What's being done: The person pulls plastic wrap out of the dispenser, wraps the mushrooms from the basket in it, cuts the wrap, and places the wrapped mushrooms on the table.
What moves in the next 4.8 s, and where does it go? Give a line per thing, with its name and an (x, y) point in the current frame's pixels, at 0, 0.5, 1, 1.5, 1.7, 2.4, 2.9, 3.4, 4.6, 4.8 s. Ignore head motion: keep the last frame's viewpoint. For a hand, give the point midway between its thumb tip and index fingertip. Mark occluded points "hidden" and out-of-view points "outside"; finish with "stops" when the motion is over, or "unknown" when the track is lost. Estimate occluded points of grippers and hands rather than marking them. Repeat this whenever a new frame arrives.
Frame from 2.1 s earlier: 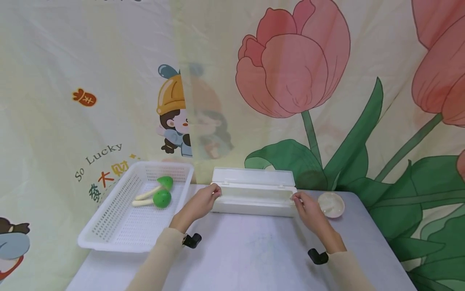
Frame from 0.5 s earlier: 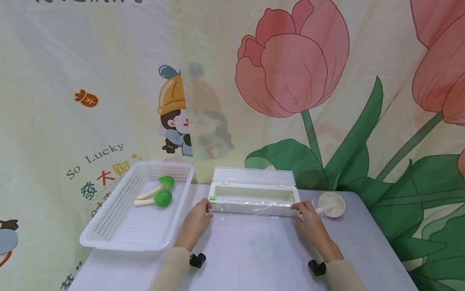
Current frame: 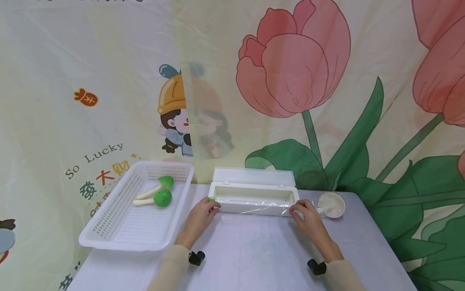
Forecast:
clear plastic wrap sheet: (254, 207) (255, 203) (256, 196) (256, 185) (258, 182) (260, 181) (262, 176) (262, 180) (263, 208) (262, 233)
left hand: (218, 209) (216, 199) (215, 189) (213, 177) (213, 174) (212, 173) (209, 162) (208, 174) (201, 215) (199, 249)
right hand: (289, 214) (292, 203) (298, 192) (304, 180) (308, 177) (311, 176) (320, 163) (324, 175) (338, 209) (329, 236)

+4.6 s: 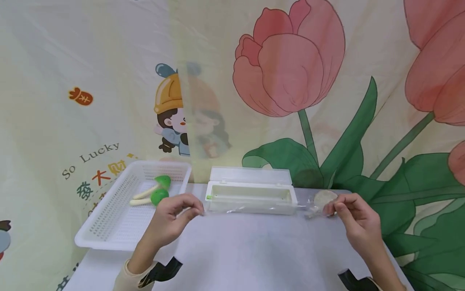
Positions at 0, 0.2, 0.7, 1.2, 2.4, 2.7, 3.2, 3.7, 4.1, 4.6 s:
clear plastic wrap sheet: (260, 206) (259, 231) (253, 249) stops
left hand: (199, 214) (197, 248) outside outside (200, 232) (171, 194) (148, 183) (145, 190) stops
right hand: (334, 205) (325, 233) outside outside (289, 260) stops

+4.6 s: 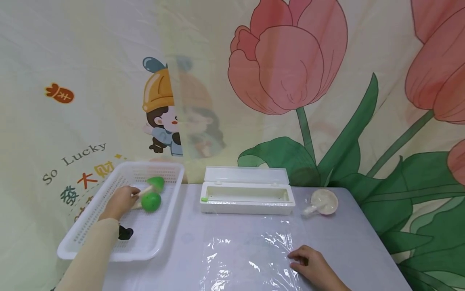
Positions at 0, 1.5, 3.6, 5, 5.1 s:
green-capped mushroom: (149, 188) (260, 251) (259, 268) stops
left hand: (136, 196) (237, 255) (233, 272) (222, 285) outside

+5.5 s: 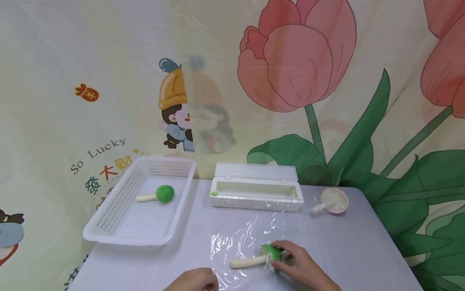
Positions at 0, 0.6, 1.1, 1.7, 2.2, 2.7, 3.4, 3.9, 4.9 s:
clear plastic wrap sheet: (253, 244) (254, 243) (254, 241) (256, 239) (256, 237) (254, 232) (253, 226) (253, 222) (250, 215)
green-capped mushroom: (260, 259) (262, 262) (260, 261) (261, 257) (260, 251) (259, 239) (257, 232) (254, 224) (250, 216)
left hand: outside (216, 262) (220, 238) (224, 244) (238, 255) (239, 248) (239, 244) (237, 234) (236, 228)
right hand: (268, 256) (269, 257) (269, 255) (268, 253) (269, 245) (274, 233) (269, 236) (267, 224) (267, 217)

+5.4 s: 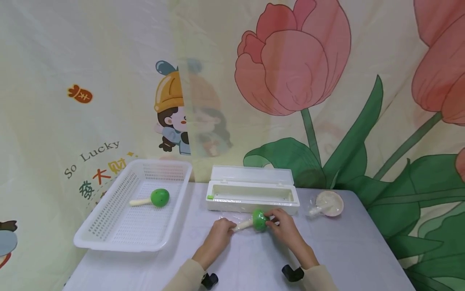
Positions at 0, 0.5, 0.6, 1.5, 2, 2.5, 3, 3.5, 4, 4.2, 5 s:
clear plastic wrap sheet: (248, 220) (251, 226) (249, 228) (227, 231) stops
small green cutter slider: (210, 197) (210, 197) (210, 197) (210, 197) (210, 197) (210, 197) (209, 196) (209, 196) (209, 197) (210, 196) (226, 197)
left hand: (233, 231) (229, 229) (226, 225) (209, 198) stops
right hand: (264, 221) (265, 221) (265, 221) (254, 203) (232, 198) (218, 198) (210, 198) (208, 198) (209, 198) (211, 199) (226, 200)

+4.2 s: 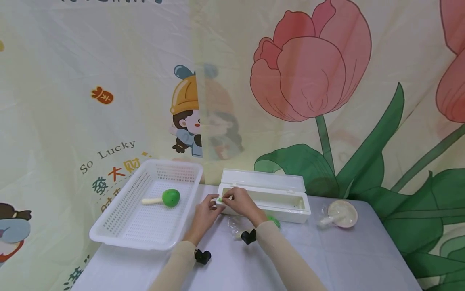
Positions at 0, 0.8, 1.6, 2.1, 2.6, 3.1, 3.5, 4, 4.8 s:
clear plastic wrap sheet: (237, 228) (237, 228) (237, 228) (237, 228) (237, 228) (237, 228) (237, 228) (268, 230) (267, 240)
green-capped mushroom: (272, 220) (272, 220) (272, 220) (272, 220) (272, 220) (272, 220) (272, 220) (273, 232) (273, 247)
small green cutter slider: (220, 199) (236, 201) (272, 206) (299, 208) (307, 210) stops
left hand: (220, 202) (220, 203) (220, 203) (220, 202) (219, 203) (215, 202) (227, 212) (245, 236) (242, 255)
right hand: (221, 201) (236, 203) (272, 207) (299, 210) (306, 212) (304, 211) (282, 221) (268, 228) (268, 243)

